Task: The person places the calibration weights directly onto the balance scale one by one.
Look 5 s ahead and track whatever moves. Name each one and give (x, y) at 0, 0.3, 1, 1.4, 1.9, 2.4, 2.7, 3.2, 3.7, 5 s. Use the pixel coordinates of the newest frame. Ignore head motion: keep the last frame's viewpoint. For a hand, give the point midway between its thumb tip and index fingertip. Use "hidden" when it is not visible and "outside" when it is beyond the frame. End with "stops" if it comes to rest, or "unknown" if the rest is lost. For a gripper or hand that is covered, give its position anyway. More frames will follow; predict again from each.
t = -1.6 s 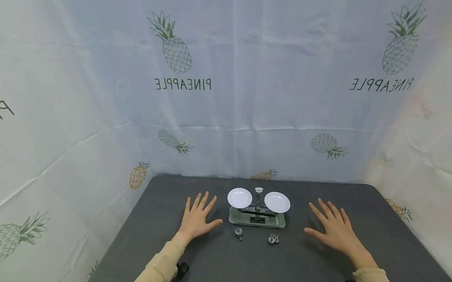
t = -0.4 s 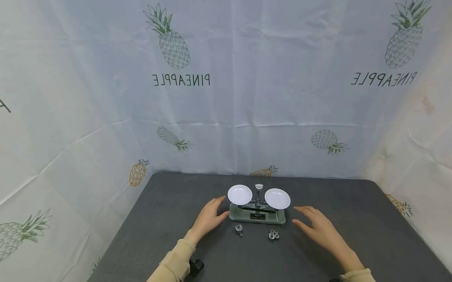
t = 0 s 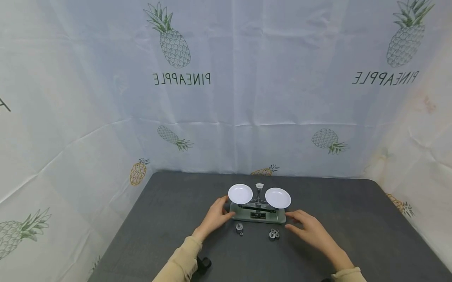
medium steel calibration weight: (272, 235) (272, 235) (272, 235) (272, 235) (272, 236) (272, 235) (272, 233) (273, 227) (274, 212) (273, 195)
right hand: (286, 223) (283, 227) (273, 238) (273, 239) (273, 240) (273, 239) (274, 237) (276, 231) (277, 217) (274, 197)

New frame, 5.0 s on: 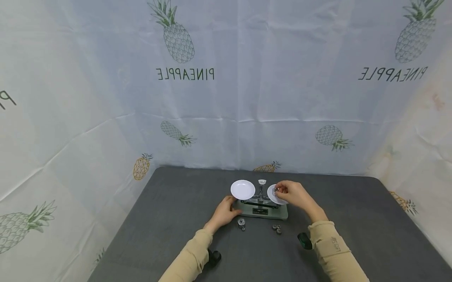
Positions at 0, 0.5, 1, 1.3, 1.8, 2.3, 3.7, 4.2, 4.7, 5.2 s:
small steel calibration weight: (279, 231) (279, 231) (279, 231) (279, 231) (279, 231) (279, 231) (279, 235) (280, 233) (282, 222) (286, 205)
right hand: (277, 193) (279, 193) (283, 196) (286, 204) (283, 224) (279, 235) (279, 240) (280, 238) (283, 227) (287, 209)

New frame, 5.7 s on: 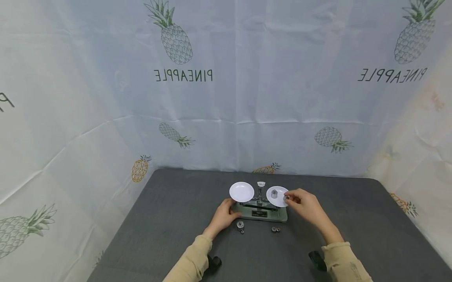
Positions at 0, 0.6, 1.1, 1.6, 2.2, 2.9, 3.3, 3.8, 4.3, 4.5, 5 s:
right hand: (287, 201) (284, 198) (281, 197) (283, 196) (284, 199) (287, 219) (284, 227) (280, 231) stops

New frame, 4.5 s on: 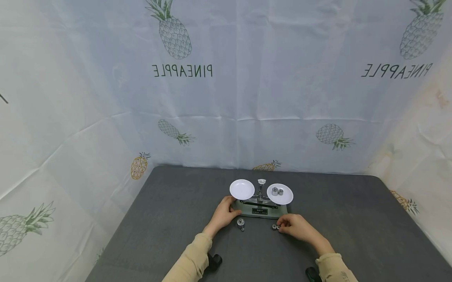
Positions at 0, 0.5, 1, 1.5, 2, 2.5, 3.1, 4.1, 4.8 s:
small steel calibration weight: (278, 227) (280, 228) (284, 228) (282, 216) (278, 200) (278, 197) stops
right hand: (279, 232) (281, 232) (284, 231) (283, 220) (280, 203) (278, 200) (277, 200) (284, 201) (280, 216)

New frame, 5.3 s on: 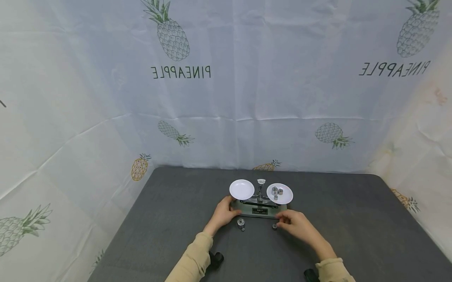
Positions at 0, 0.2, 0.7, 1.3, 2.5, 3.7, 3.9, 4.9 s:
small steel calibration weight: (274, 226) (274, 226) (274, 226) (275, 227) (282, 210) (282, 195) stops
right hand: (277, 224) (277, 226) (275, 230) (275, 231) (284, 214) (283, 199) (283, 199) (286, 196)

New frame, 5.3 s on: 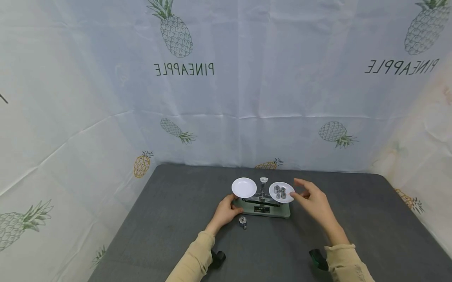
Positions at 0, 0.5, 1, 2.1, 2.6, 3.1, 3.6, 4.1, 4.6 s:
left hand: (241, 207) (241, 207) (241, 207) (241, 207) (241, 207) (241, 206) (240, 209) (244, 221) (243, 226)
right hand: (294, 188) (301, 194) (295, 203) (283, 209) stops

